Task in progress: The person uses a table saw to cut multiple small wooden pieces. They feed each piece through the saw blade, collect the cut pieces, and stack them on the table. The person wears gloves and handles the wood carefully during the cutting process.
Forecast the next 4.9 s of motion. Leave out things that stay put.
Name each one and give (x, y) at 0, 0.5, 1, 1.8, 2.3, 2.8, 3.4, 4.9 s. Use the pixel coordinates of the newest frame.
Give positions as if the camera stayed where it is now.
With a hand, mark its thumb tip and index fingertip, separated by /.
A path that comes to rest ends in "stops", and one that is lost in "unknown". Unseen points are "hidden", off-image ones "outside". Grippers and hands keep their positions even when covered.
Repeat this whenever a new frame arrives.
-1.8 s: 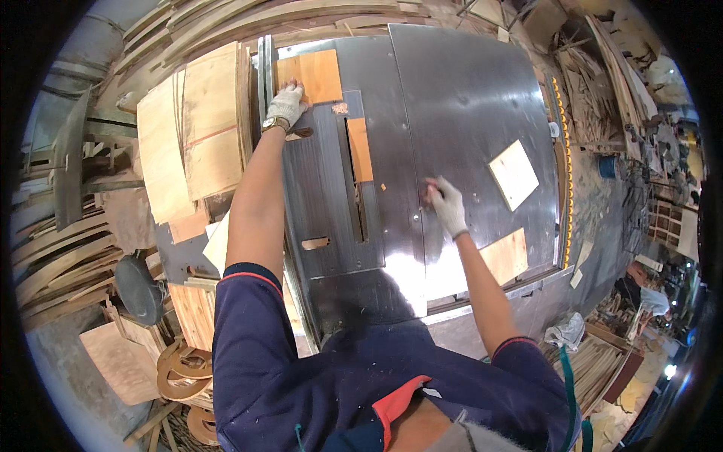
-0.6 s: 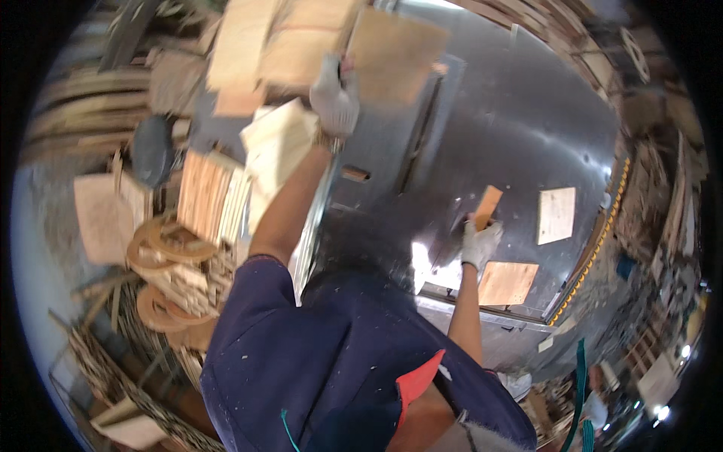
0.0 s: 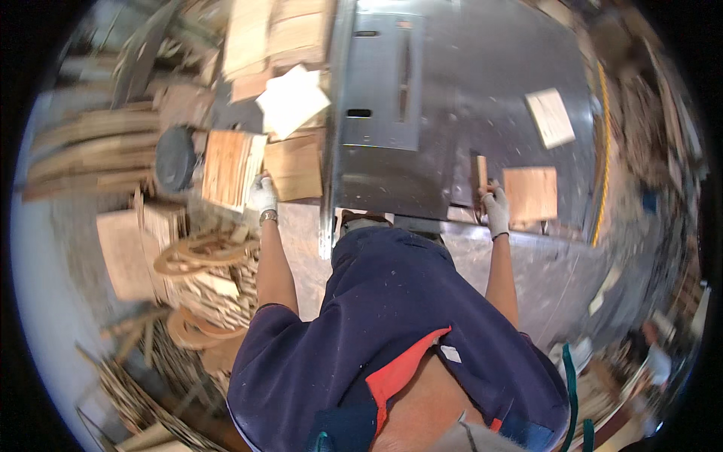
orange-brown plywood board: (293, 167) (287, 151) (289, 154) (296, 160) stops
narrow plywood offcut strip: (482, 176) (472, 268) hidden hidden hidden hidden hidden hidden
orange-brown plywood board: (530, 193) (530, 193) (530, 191) (433, 214) (397, 204) (386, 178) (380, 154) (385, 77)
left hand: (264, 175)/(267, 175) (265, 156)/(256, 157) (279, 184)/(272, 184) (398, 164)/(397, 148) (359, 176)/(339, 157) (348, 183)/(336, 176) (368, 181)/(363, 152) (374, 107)/(369, 80)
right hand: (481, 191)/(482, 190) (474, 275)/(472, 280) (511, 193)/(505, 197) (467, 198)/(473, 200) (436, 208)/(439, 194) (423, 204)/(433, 184) (431, 191)/(430, 180) (457, 190)/(453, 188)

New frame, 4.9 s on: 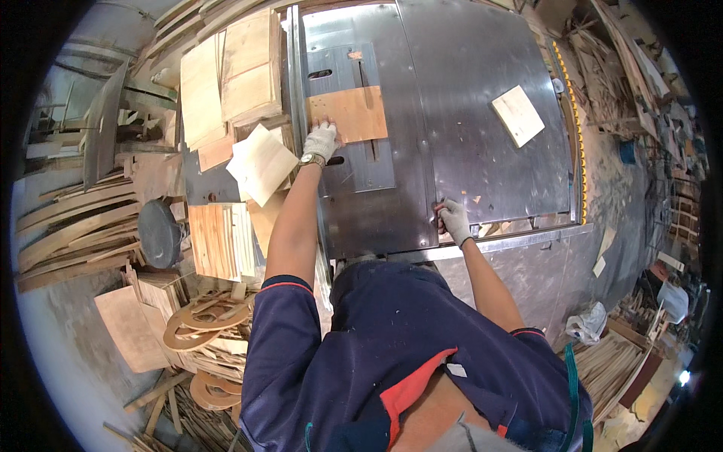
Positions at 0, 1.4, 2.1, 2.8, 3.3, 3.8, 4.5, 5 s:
orange-brown plywood board: (347, 115) (330, 25) (331, 2) (304, 250) (279, 223) (304, 210) (281, 222) (281, 222)
narrow plywood offcut strip: hidden (374, 91) (460, 132) (461, 142) (466, 288) (508, 254) hidden hidden
stack of plywood boards: (218, 240) (218, 240) (218, 240) (218, 240) (218, 240) (218, 240) (218, 240) (233, 230)
left hand: (342, 145)/(331, 118) (330, 49)/(322, 31) (328, 20)/(321, 15) (294, 256)/(290, 253) (249, 237)/(245, 240) (263, 220)/(271, 209) (194, 252)/(192, 249) (229, 231)/(232, 230)
right hand: (441, 210)/(436, 209) (387, 67)/(387, 66) (454, 139)/(475, 122) (456, 138)/(467, 131) (468, 276)/(465, 275) (496, 249)/(495, 252) (285, 271)/(293, 257) (252, 237)/(273, 240)

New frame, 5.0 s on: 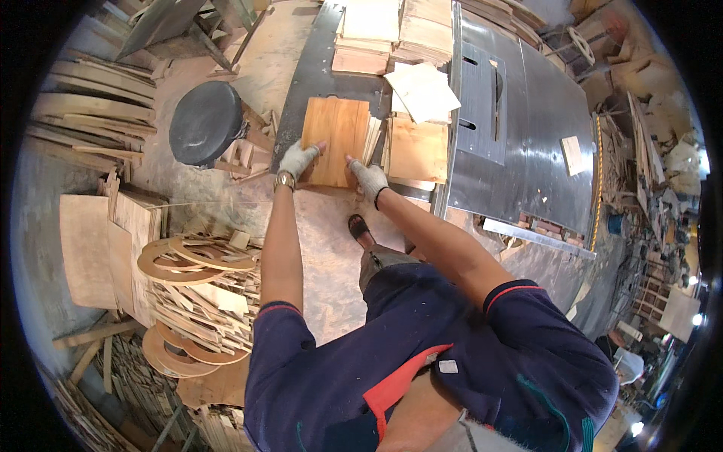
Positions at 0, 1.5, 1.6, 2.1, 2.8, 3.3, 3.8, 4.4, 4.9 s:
stack of plywood boards: (336, 142) (552, 213) stops
striped-grain plywood board: (334, 140) (551, 209) (554, 208) (520, 186) (469, 161) (466, 154) (467, 142) (464, 113) (464, 100)
left hand: (323, 143)/(318, 148) (537, 201)/(533, 185) (536, 192)/(532, 176) (488, 184)/(484, 179) (449, 189)/(449, 171) (443, 176)/(445, 151) (441, 163)/(444, 136) (442, 130)/(445, 106) (443, 117)/(446, 94)
right hand: (349, 161)/(360, 176) (565, 226)/(568, 231) (555, 231)/(557, 236) (532, 210)/(534, 207) (479, 205)/(485, 190) (480, 202)/(486, 182) (487, 191)/(488, 172) (496, 196)/(498, 179) (497, 199)/(496, 182)

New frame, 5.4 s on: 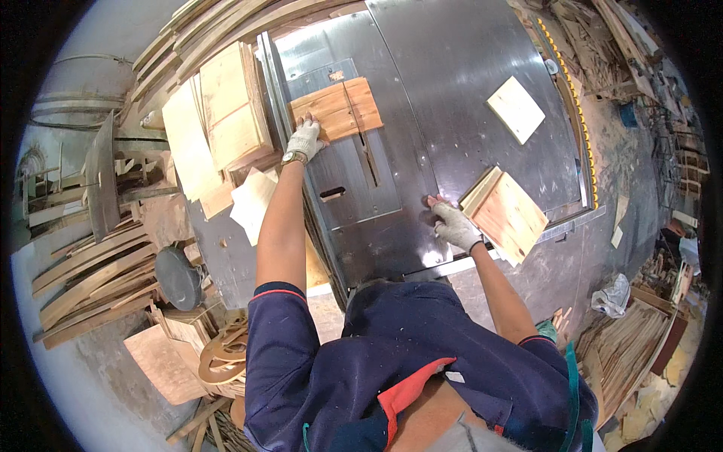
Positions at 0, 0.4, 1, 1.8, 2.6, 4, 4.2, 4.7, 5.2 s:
striped-grain plywood board: (337, 110) (317, 83) (313, 55) (250, 36) (424, 225) (533, 113) stops
wide plywood offcut strip: hidden (366, 105) (418, 139) (474, 324) hidden hidden hidden hidden hidden
knotted plywood board: (511, 216) (511, 216) (511, 216) (511, 216) (511, 216) (392, 232) (379, 232) (364, 210) (352, 171)
left hand: (326, 145)/(315, 117) (314, 112)/(304, 88) (309, 72)/(300, 52) (230, 61)/(224, 60) (408, 242)/(410, 235) (360, 259)/(352, 253) (373, 271)/(357, 260) (355, 236)/(344, 213) (344, 202)/(333, 177)
right hand: (439, 220)/(430, 201) (421, 105)/(418, 97) (420, 127)/(417, 110) (472, 313)/(477, 317) (502, 261)/(489, 262) (435, 241)/(435, 223) (417, 248)/(418, 228) (415, 240)/(408, 213) (442, 220)/(438, 202)

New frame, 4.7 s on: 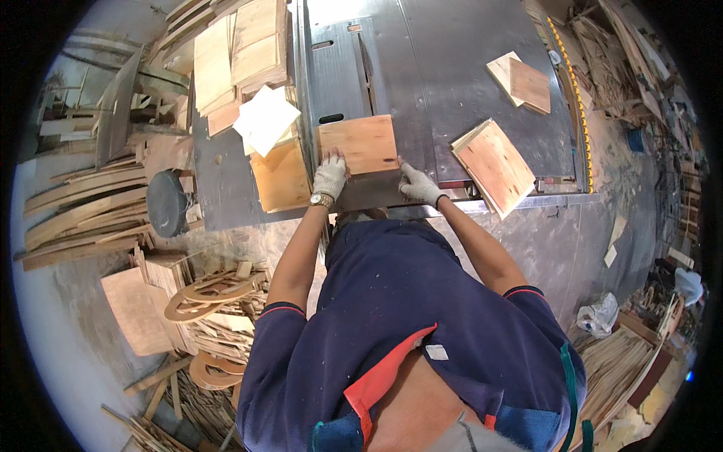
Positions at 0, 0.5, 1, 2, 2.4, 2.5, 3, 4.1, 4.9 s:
knotted plywood board: (358, 146) (354, 113) (351, 92) (346, 66) (336, 41) (335, 35) (337, 8) (444, 177) (531, 93)
knotted plywood offcut strip: hidden hidden hidden hidden (372, 56) (372, 56) (406, 81) (477, 210) (494, 205)
left hand: (346, 175)/(339, 151) (341, 142)/(335, 118) (340, 120)/(333, 97) (334, 89)/(328, 70) (329, 60)/(326, 44) (328, 52)/(325, 37) (339, 24)/(329, 6) (430, 160)/(430, 171) (422, 145)/(417, 142)
right hand: (404, 183)/(401, 158) (433, 169)/(431, 153) (436, 173)/(433, 157) (433, 167)/(430, 158) (425, 68)/(425, 67) (411, 50)/(411, 49) (414, 66)/(413, 62) (489, 194)/(487, 188) (507, 211)/(508, 220)

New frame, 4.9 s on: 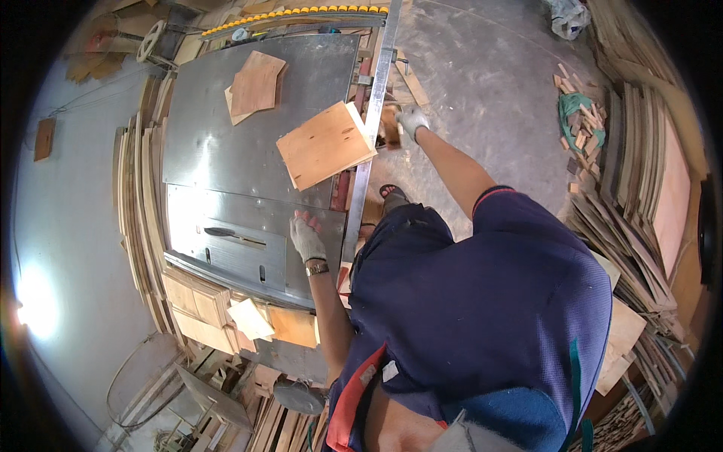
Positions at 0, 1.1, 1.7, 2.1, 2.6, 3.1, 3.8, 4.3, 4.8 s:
knotted plywood offcut strip: (391, 124) (364, 115) (364, 115) (363, 116) (350, 112) (363, 152) hidden hidden hidden
left hand: (294, 214)/(296, 210) (331, 227)/(314, 204) (325, 243)/(308, 224) (323, 245)/(305, 226) (324, 242)/(310, 239) (325, 246)/(308, 230) (316, 251)/(302, 252) (311, 258)/(295, 246) (323, 250)/(307, 244)
right hand: (395, 117)/(410, 112) (381, 146)/(395, 132) (386, 120)/(386, 116) (359, 143)/(369, 134) (358, 117)/(361, 111) (358, 158)/(363, 164) (361, 110)/(363, 109) (355, 127)/(356, 122) (365, 120)/(373, 118)

